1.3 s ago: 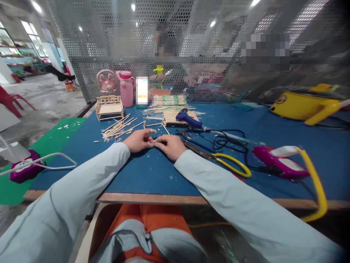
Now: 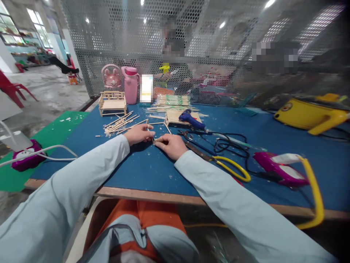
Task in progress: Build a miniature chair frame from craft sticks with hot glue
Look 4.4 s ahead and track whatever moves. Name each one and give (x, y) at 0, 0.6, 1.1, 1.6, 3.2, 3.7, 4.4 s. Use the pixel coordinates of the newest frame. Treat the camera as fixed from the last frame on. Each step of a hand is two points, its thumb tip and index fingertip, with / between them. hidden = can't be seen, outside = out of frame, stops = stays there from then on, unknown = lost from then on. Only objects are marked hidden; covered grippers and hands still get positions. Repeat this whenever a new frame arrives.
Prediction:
scissors with red and yellow handles: (212, 159) (212, 159) (212, 159) (220, 160) (185, 150) (172, 155) (175, 157)
short wooden stick piece: (153, 140) (154, 139) (159, 139) (173, 142) (166, 129) (168, 128) (173, 133)
left hand: (155, 135)/(155, 130) (160, 132)/(160, 132) (166, 130)/(166, 134) (178, 148)/(172, 149) (164, 125)/(163, 141) (165, 124)/(161, 141) (169, 132)/(162, 147)
right hand: (156, 143)/(155, 144) (162, 135)/(162, 137) (179, 146)/(186, 149) (213, 171)/(213, 151) (179, 144)/(173, 139) (168, 157)/(160, 148) (164, 155)/(159, 154)

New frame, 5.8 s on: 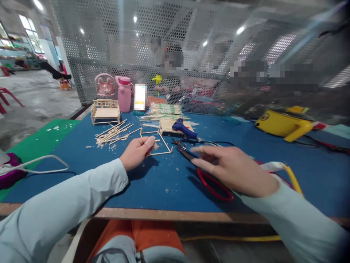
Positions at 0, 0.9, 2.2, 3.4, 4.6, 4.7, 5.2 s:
short wooden stick piece: (157, 141) (148, 151) stops
left hand: (156, 136)/(155, 151) (146, 154)/(149, 136) (149, 155)/(153, 140) (151, 143)/(151, 142) (141, 151)/(152, 153) (140, 150)/(154, 150) (153, 147)/(153, 148)
right hand: (191, 162)/(188, 154) (153, 152)/(152, 153) (149, 153)/(148, 153) (150, 154)/(148, 154) (150, 153)/(150, 155) stops

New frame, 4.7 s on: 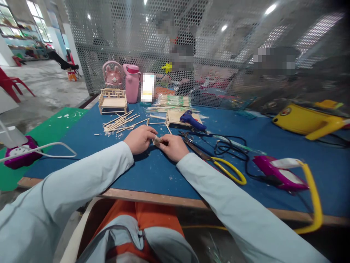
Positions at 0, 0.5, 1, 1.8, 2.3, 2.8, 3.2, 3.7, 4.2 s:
blue hot glue gun: (192, 121) (192, 121) (189, 118) (191, 132) (181, 138) stops
left hand: (147, 139)/(160, 140) (160, 137)/(160, 138) (153, 128)/(153, 134) (155, 134)/(152, 138) stops
right hand: (156, 143)/(156, 145) (158, 142)/(159, 145) (195, 129)/(194, 121) (195, 139)/(189, 143) (185, 143)/(183, 147) (183, 143)/(185, 148) (182, 142)/(185, 148) (183, 142)/(188, 148) (184, 141)/(188, 147)

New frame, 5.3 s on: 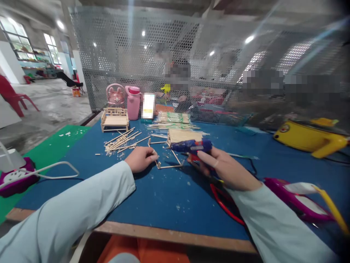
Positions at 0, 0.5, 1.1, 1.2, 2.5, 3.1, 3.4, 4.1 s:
blue hot glue gun: (192, 148) (189, 166) (187, 166) (186, 166) (205, 131) (199, 139) stops
left hand: (157, 156)/(157, 160) (157, 158)/(156, 161) (157, 158)/(156, 161) (156, 158)/(156, 161) (157, 152)/(156, 157) (165, 157)/(161, 161) (168, 157)/(165, 159) (152, 165)/(158, 156)
right hand: (195, 151)/(193, 158) (192, 170)/(192, 177) (189, 169)/(192, 177) (188, 170)/(191, 175) (201, 135)/(203, 130) (164, 160)/(161, 148) (169, 161)/(165, 150) (162, 166)/(162, 165)

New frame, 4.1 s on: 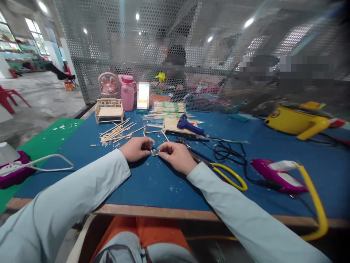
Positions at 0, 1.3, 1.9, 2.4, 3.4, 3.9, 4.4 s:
left hand: (148, 153)/(154, 145) (148, 152)/(155, 150) (153, 141)/(150, 146) (152, 140)/(151, 143) (154, 140)/(155, 141) (154, 144)/(153, 146) (155, 148)/(152, 149)
right hand: (158, 153)/(158, 152) (160, 155)/(158, 149) (174, 136)/(176, 133) (198, 119)/(198, 136) (184, 132)/(186, 132) (170, 135)/(173, 149) (155, 150)/(164, 156)

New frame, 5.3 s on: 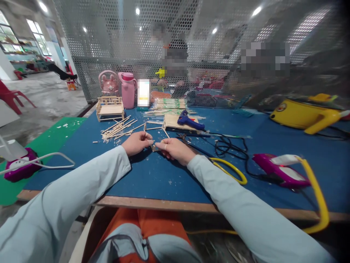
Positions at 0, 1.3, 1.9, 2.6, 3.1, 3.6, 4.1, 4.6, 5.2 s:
right hand: (154, 144)/(163, 151) (154, 145)/(163, 151) (153, 143)/(162, 151) (154, 143)/(162, 152) (160, 132)/(163, 153) (152, 142)/(162, 153) (160, 134)/(163, 152) (155, 143)/(162, 152) (153, 143)/(162, 152)

